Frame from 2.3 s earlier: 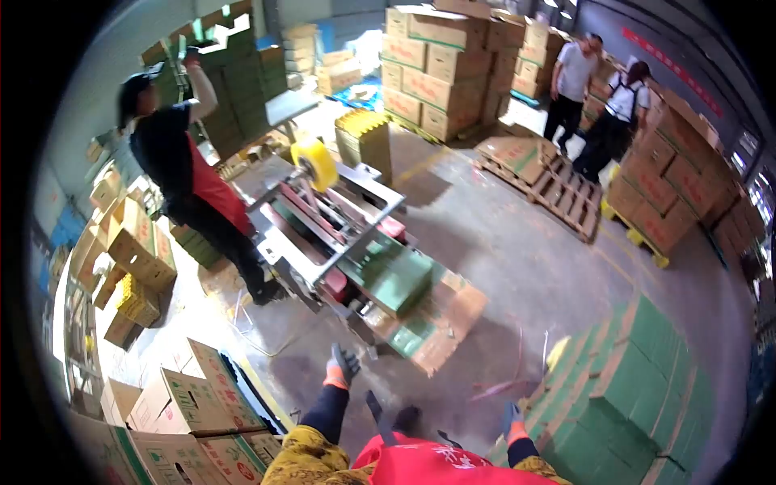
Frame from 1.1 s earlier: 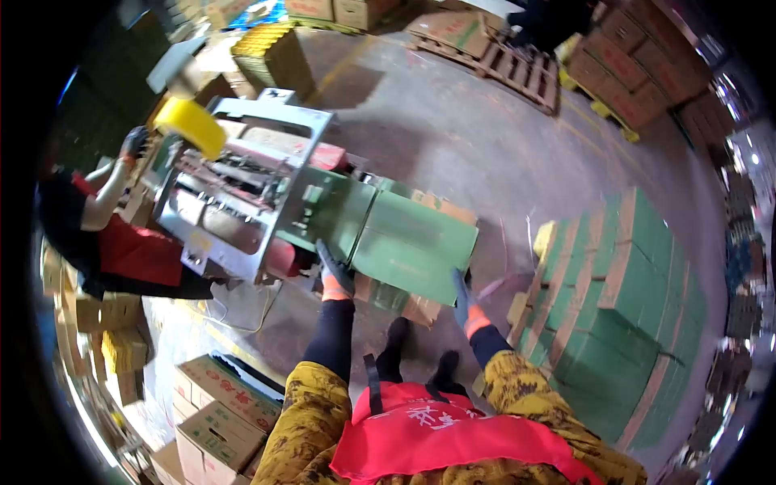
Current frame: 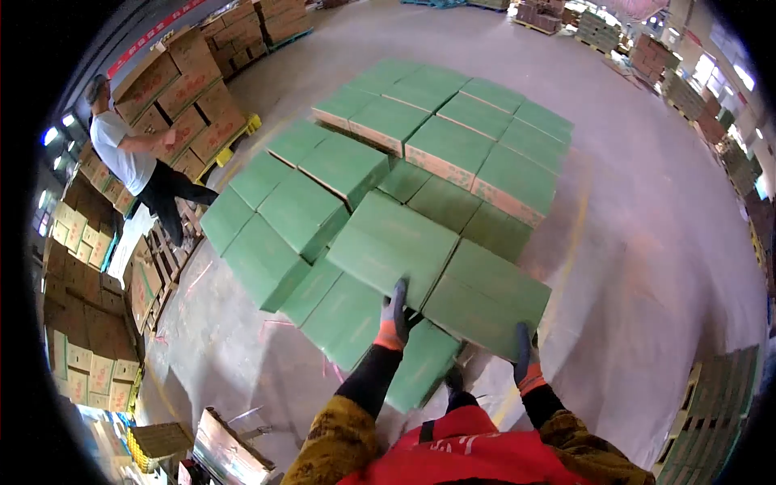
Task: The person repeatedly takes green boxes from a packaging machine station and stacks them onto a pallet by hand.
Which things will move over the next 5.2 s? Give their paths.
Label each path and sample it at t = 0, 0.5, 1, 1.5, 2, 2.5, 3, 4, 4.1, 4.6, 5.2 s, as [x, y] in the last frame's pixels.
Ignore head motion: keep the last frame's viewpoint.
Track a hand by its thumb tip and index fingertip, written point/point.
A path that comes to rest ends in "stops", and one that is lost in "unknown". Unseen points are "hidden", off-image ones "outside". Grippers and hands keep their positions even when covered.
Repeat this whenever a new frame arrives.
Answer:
green cardboard box: [487, 298] [489, 243] [474, 244] stops
green cardboard box: [392, 249] [408, 201] [400, 198] stops
green cardboard box: hidden hidden hidden [218, 474] [218, 474] [224, 465] [221, 446] [445, 316] [440, 311] [432, 305] [432, 305]
green cardboard box: hidden hidden hidden hidden hidden outside [196, 480] [364, 261] [362, 257] [357, 248] [357, 248]
left hand: [395, 289]/[398, 282] [415, 227]/[409, 241] [332, 390]/[336, 388] outside outside outside outside/[217, 475] [374, 294]/[377, 304] [370, 292]/[369, 305] [291, 410]/[298, 403] outside
right hand: [520, 333]/[522, 322] [515, 270]/[514, 267] [524, 279]/[530, 267] [285, 406]/[289, 397] [233, 442]/[240, 437] [245, 451]/[231, 447] [223, 444]/[230, 430] [476, 349]/[472, 341] [470, 346]/[466, 338] [488, 347]/[498, 335] [265, 434]/[274, 427]

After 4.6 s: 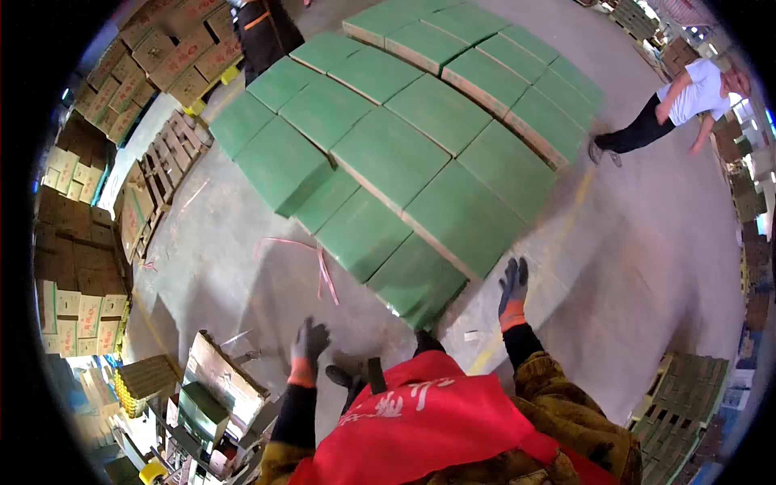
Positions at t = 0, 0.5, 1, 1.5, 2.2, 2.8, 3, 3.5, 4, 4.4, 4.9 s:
green cardboard box: [204, 410] [204, 410] [204, 410] [217, 386] [320, 349] [418, 279] [418, 275] [399, 283] hidden hidden hidden
green cardboard box: hidden hidden hidden [196, 424] [230, 353] [341, 214] [342, 211] [335, 211] hidden hidden hidden
green cardboard box: hidden hidden hidden hidden hidden hidden hidden [204, 408] [204, 408] [218, 405] [275, 465]
left hand: [304, 324]/[310, 317] [238, 466]/[246, 456] [218, 456]/[225, 445] [210, 431]/[210, 417] [250, 379]/[261, 367] [356, 260]/[348, 242] [345, 245]/[343, 238] [294, 320]/[305, 311] [220, 450]/[222, 442] [225, 425]/[229, 424] [275, 479]/[279, 466]
right hand: [515, 268]/[521, 260] [268, 355]/[276, 347] [229, 381]/[231, 372] [226, 383]/[223, 368] [361, 360]/[367, 343] [440, 323]/[450, 306] [435, 317]/[442, 302] [429, 317]/[433, 296] [245, 353]/[244, 346] [195, 400]/[196, 385] [183, 419]/[168, 397]

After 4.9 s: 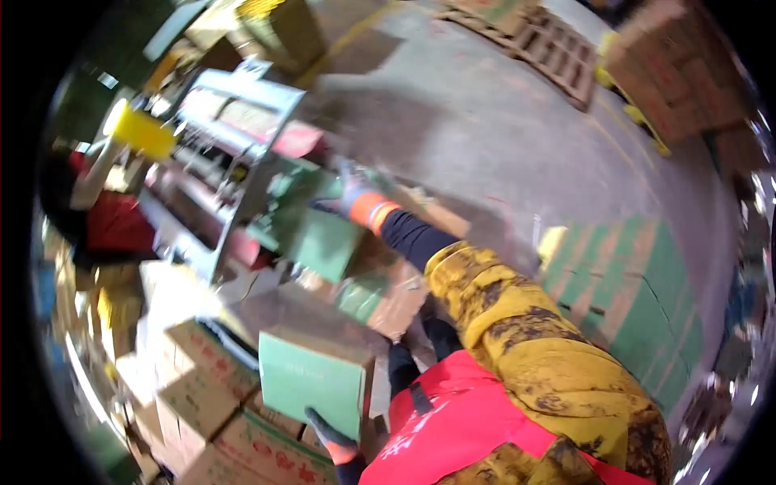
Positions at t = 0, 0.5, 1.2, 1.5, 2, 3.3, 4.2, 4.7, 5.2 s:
green cardboard box: [315, 384] [346, 318] [293, 333] [295, 327] [346, 364] [581, 473] [673, 399] [674, 396] [674, 416]
green cardboard box: [309, 222] [427, 272] [437, 175] [387, 155] [461, 224] outside [619, 468] [620, 474] [614, 467]
green cardboard box: hidden hidden [263, 224] [263, 224] [328, 266] outside [646, 447] [642, 444] [648, 460]
left hand: [312, 413]/[323, 395] [330, 343]/[321, 335] [285, 364]/[297, 348] [289, 354]/[296, 341] [333, 389]/[327, 381] outside/[581, 477] [681, 399]/[680, 392] [683, 394]/[681, 389] [643, 463]/[652, 458]
right hand: [316, 205]/[342, 154] [457, 275]/[466, 247] [478, 176]/[475, 168] [413, 137]/[413, 137] [491, 207]/[486, 194] outside outside/[609, 483] outside/[614, 484] [608, 482]/[608, 477]

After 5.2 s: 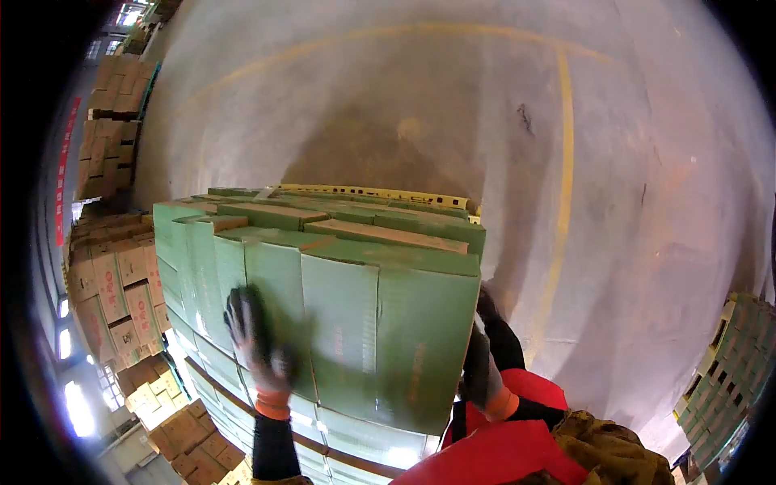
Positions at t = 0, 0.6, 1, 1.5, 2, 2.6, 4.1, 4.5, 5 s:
green cardboard box: [406, 339] [400, 329] [376, 342] stops
green cardboard box: hidden hidden hidden outside outside outside outside outside [389, 478]
green cardboard box: hidden hidden hidden outside outside outside outside outside [250, 460]
left hand: [289, 336]/[249, 294] [306, 334]/[255, 295] outside/[273, 483] outside outside outside outside outside [231, 445]/[228, 433]
right hand: [470, 343]/[465, 315] [483, 323]/[475, 295] outside outside [336, 480]/[333, 482] outside outside outside outside/[407, 480]

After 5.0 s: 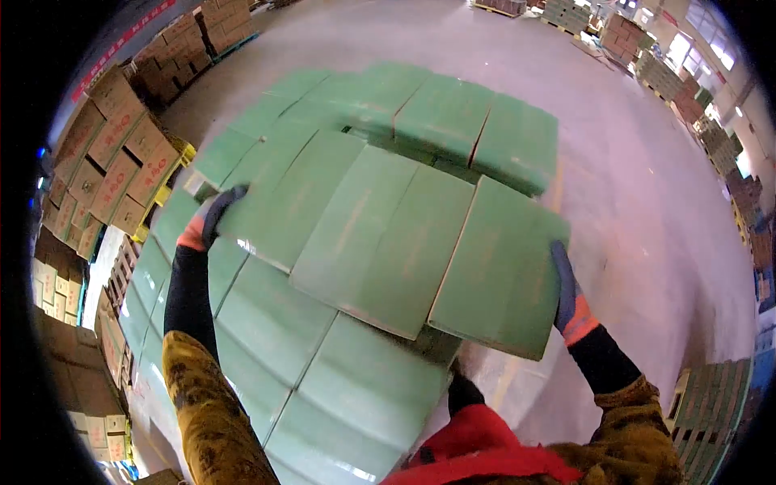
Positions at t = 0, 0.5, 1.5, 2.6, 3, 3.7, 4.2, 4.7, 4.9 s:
green cardboard box: [501, 267] [486, 205] hidden hidden hidden hidden [500, 204] stops
green cardboard box: [285, 194] [297, 156] hidden hidden hidden hidden [215, 173] hidden hidden
green cardboard box: [382, 240] [380, 179] hidden hidden hidden hidden [412, 162] stops
green cardboard box: hidden hidden outside outside outside [144, 444] [323, 409] hidden hidden
green cardboard box: hidden hidden hidden hidden outside outside [205, 256] hidden hidden
green cardboard box: hidden hidden hidden outside outside outside [228, 344] hidden hidden
left hand: [230, 203]/[243, 190] [273, 181]/[258, 166] outside outside outside outside [151, 284]/[164, 266] [155, 352]/[131, 324] [174, 484]/[151, 482]
right hand: [559, 250]/[532, 246] [536, 199]/[510, 191] outside [158, 479]/[158, 468] outside/[147, 481] [139, 446]/[145, 430] [386, 470]/[398, 436] [327, 429]/[338, 409] [154, 444]/[148, 425]

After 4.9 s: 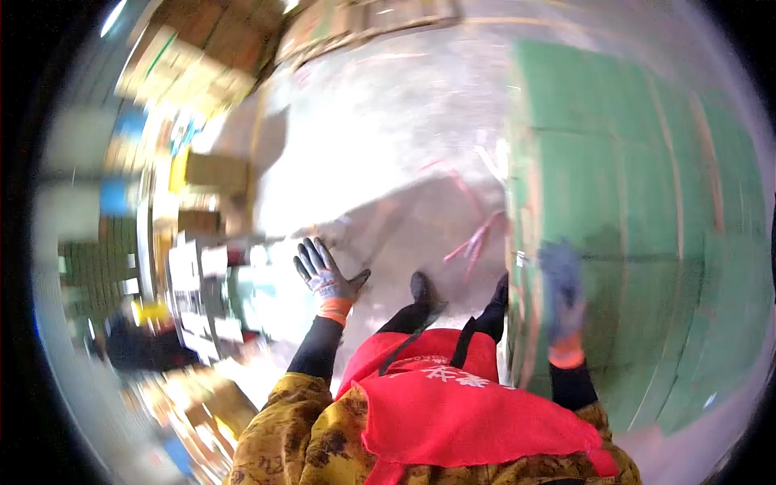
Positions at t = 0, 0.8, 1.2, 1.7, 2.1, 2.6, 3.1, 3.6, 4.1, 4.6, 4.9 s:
green cardboard box: hidden [286, 363] [320, 367] [282, 376] [290, 373] [292, 258] [672, 283] [686, 273] [710, 302] stops
green cardboard box: hidden [231, 309] [279, 307] [228, 237] [245, 265] [515, 300] [632, 438] [648, 421] [640, 415] stops
green cardboard box: hidden hidden [213, 312] [213, 312] [232, 318] [352, 260] [692, 410] [695, 392] [696, 387] [695, 392] [682, 369]
left hand: [366, 271]/[317, 238] [310, 396]/[304, 386] [332, 395]/[333, 388] [284, 398]/[290, 386] [286, 395]/[291, 388] [255, 274]/[273, 265] [686, 250]/[676, 244] [701, 244]/[694, 241] [645, 345]/[694, 321] [650, 359]/[686, 343] unknown
right hand: [548, 289]/[559, 254] [305, 342]/[301, 324] [291, 293]/[287, 263] [251, 215]/[254, 202] [256, 242]/[264, 228] [549, 355]/[577, 313] [622, 468]/[624, 460] [636, 449]/[634, 445] [617, 455]/[617, 447] stops

